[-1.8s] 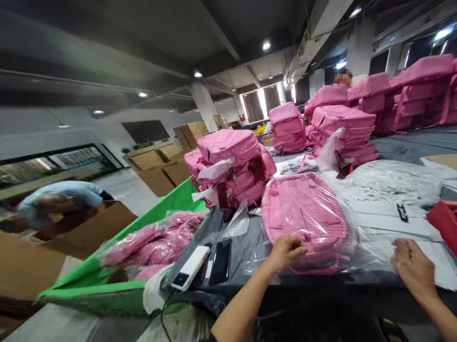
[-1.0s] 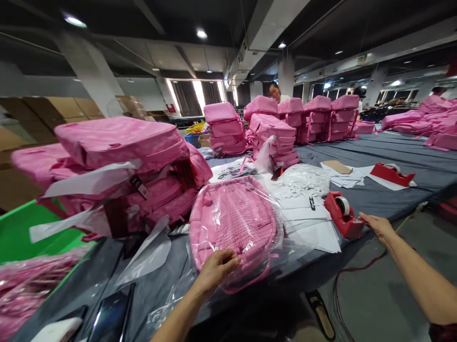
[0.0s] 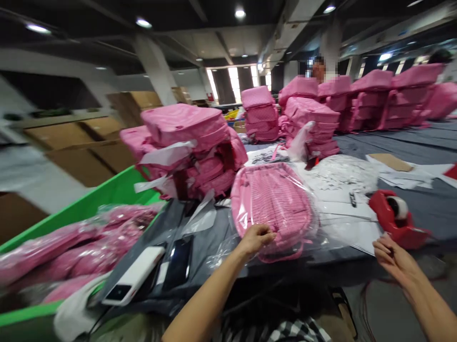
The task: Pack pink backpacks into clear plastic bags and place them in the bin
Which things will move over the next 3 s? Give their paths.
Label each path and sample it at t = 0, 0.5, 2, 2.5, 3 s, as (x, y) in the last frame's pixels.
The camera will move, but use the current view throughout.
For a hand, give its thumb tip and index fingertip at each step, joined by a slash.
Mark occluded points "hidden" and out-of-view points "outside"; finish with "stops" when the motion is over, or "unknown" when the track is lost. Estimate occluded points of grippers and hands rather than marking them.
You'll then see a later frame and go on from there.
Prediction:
left hand: (280, 234)/(269, 239) (278, 232)/(268, 237) (247, 231)/(246, 237) (248, 232)/(245, 237) (249, 235)/(246, 236)
right hand: (371, 226)/(383, 241) (288, 227)/(293, 219) unknown

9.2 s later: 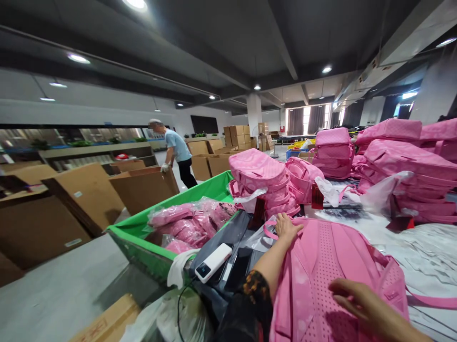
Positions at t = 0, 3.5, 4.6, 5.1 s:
pink backpack: (336, 280) (340, 287) (316, 258) (327, 269)
left hand: (300, 228)/(288, 216) (372, 245)/(368, 243) (357, 287)/(357, 281) (303, 230)/(297, 227)
right hand: (335, 300)/(334, 305) (398, 256)/(416, 259) unknown

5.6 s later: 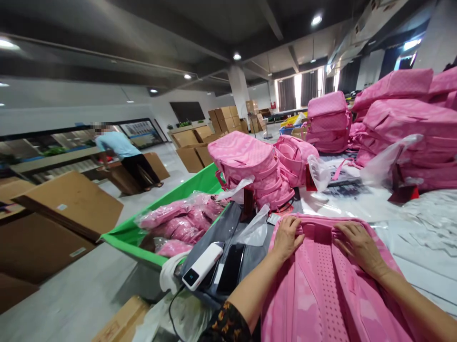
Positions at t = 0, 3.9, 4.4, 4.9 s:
pink backpack: (332, 280) (326, 254) (329, 254) (328, 261)
left hand: (303, 236)/(304, 224) (324, 239)/(322, 219) (324, 243)/(323, 224) (320, 238)/(321, 221)
right hand: (336, 237)/(333, 227) (294, 213)/(295, 213) (300, 223)/(296, 213) (300, 220)/(294, 215)

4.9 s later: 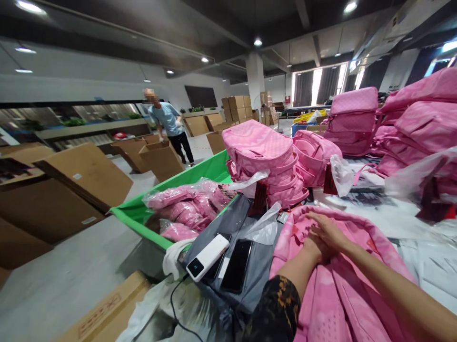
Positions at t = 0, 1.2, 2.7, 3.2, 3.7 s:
pink backpack: (343, 274) (336, 286) (334, 256) (341, 278) outside
clear plastic bag: hidden hidden (362, 202) (349, 209) (351, 264)
left hand: (336, 248)/(338, 229) (336, 280)/(342, 275) (347, 269)/(343, 244) (380, 288)/(374, 265) unknown
right hand: (315, 224)/(308, 218) outside (379, 196)/(377, 204) (370, 212)/(373, 222) (370, 286)/(380, 298)

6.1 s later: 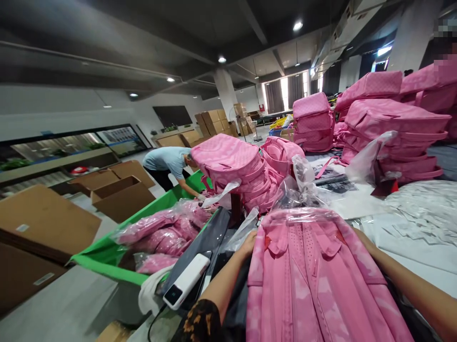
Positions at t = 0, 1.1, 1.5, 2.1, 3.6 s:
pink backpack: (318, 285) (325, 298) (329, 305) (323, 253) (324, 256)
clear plastic bag: (301, 207) (319, 268) (332, 313) (326, 301) (322, 310)

